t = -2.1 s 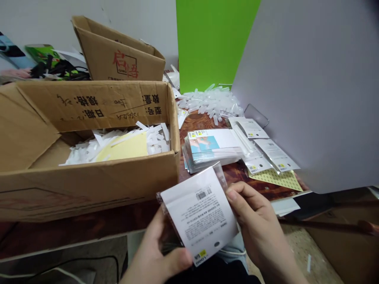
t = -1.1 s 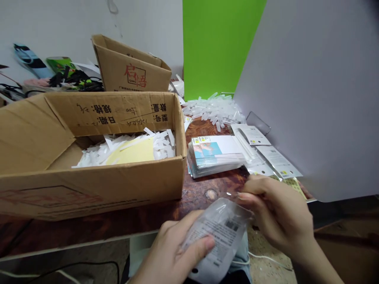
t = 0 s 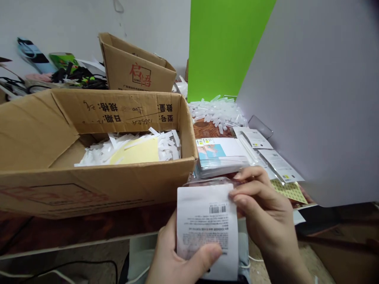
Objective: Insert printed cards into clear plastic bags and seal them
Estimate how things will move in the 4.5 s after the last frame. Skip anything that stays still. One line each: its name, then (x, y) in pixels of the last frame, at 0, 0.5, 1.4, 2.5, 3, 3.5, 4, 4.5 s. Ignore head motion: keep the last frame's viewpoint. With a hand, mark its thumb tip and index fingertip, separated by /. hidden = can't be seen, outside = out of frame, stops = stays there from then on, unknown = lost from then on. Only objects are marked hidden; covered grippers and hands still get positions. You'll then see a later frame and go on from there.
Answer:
printed card in clear plastic bag: (207, 229) (211, 226) (210, 229) (222, 259) (219, 262) (221, 266) (221, 264) (214, 257)
left hand: (217, 244)/(204, 212) (223, 239)/(207, 208) (219, 250)/(202, 214) (193, 212)/(202, 206) (187, 220)/(190, 240) (183, 229)/(187, 249) (183, 225)/(186, 247) (200, 219)/(177, 232)
right hand: (238, 191)/(236, 197) (231, 198)/(231, 198) (260, 181)/(214, 186) (240, 214)/(232, 205) (248, 224)/(248, 245) (246, 229)/(250, 252) (245, 227)/(253, 253) (251, 226)/(249, 232)

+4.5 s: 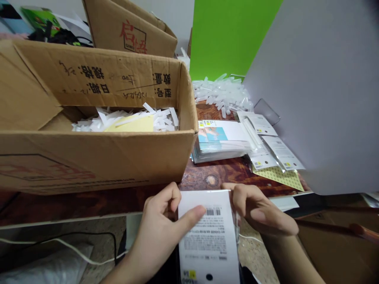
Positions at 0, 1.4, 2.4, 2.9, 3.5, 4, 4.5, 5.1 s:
printed card in clear plastic bag: (208, 239) (224, 211) (231, 206) (232, 210) (235, 209) (241, 226) (248, 228) (242, 216)
left hand: (195, 201)/(170, 213) (236, 185)/(231, 191) (238, 182)/(237, 188) (225, 202)/(236, 181) (243, 197)/(238, 205) (246, 215)/(251, 212) (238, 240)/(260, 212) (251, 203)/(248, 209)
right hand: (251, 211)/(247, 216) (244, 189)/(239, 200) (251, 185)/(246, 195) (250, 186)/(247, 194) (256, 189)/(251, 196) (247, 195)/(243, 208) (258, 198)/(251, 206) (259, 197)/(250, 196)

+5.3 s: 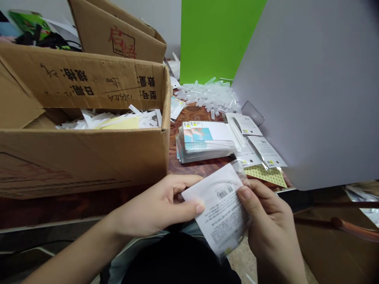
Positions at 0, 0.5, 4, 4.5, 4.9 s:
printed card in clear plastic bag: (219, 211) (224, 203) (217, 192) (197, 192) (198, 192)
left hand: (213, 207)/(228, 195) (214, 199)/(201, 210) (198, 205)/(208, 195) (176, 213)/(190, 206) (178, 220)/(193, 215)
right hand: (238, 189)/(232, 187) (240, 185)/(233, 184) (258, 224)/(243, 183) (211, 217)/(212, 206) (206, 223)/(207, 209)

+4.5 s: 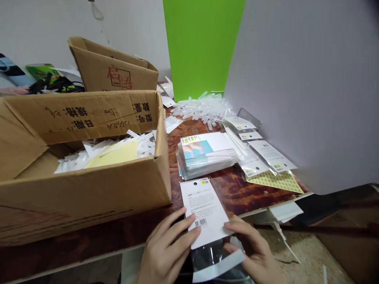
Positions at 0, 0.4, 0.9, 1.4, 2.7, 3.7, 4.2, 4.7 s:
printed card in clear plastic bag: (204, 211) (206, 212) (205, 209) (203, 210) (209, 223) (203, 226) (202, 227) (200, 228)
left hand: (185, 241)/(199, 230) (188, 249)/(203, 240) (181, 249)/(192, 245) unknown
right hand: (224, 242)/(223, 228) (220, 249)/(219, 232) (225, 245)/(221, 241) (218, 240)/(220, 249) (226, 243)/(227, 257) (223, 246)/(219, 261) (217, 246)/(217, 255) (214, 244)/(216, 265)

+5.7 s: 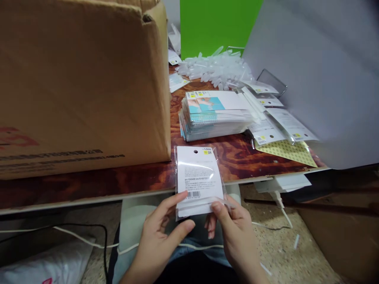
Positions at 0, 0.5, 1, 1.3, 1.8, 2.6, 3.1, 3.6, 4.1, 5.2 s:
left hand: (194, 216)/(186, 194) (186, 205)/(183, 201) (188, 203)/(181, 201) (181, 201)/(174, 194) (190, 208)/(185, 201) (182, 203)/(181, 199) (182, 205)/(181, 200) (179, 203)/(169, 201) (178, 203)/(167, 210) (191, 200)/(172, 200)
right hand: (211, 201)/(208, 214) (210, 202)/(207, 214) (208, 204)/(201, 208) (234, 192)/(221, 213) (210, 202)/(214, 222) (210, 199)/(216, 229) (210, 198)/(219, 232) (211, 199)/(221, 233) (207, 199)/(222, 230) (208, 199)/(216, 226)

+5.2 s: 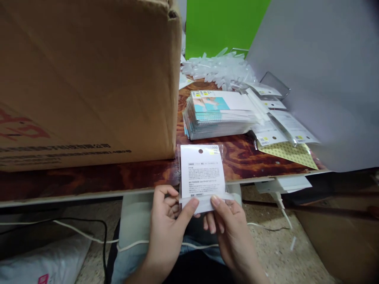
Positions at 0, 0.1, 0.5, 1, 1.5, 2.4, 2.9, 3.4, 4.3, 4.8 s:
left hand: (195, 197)/(176, 197) (195, 197)/(176, 195) (196, 195)/(199, 208) (204, 195)/(201, 221) (205, 196)/(202, 222) (210, 203)/(207, 221) (191, 199)/(191, 218) (186, 198)/(187, 216) (184, 202)/(184, 215) (189, 196)/(189, 196)
right hand: (212, 196)/(220, 223) (212, 196)/(218, 221) (213, 196)/(220, 225) (213, 196)/(220, 230) (215, 198)/(221, 232) (217, 195)/(221, 229) (215, 194)/(216, 224) (214, 193)/(214, 224) (216, 192)/(218, 222) (214, 193)/(218, 223)

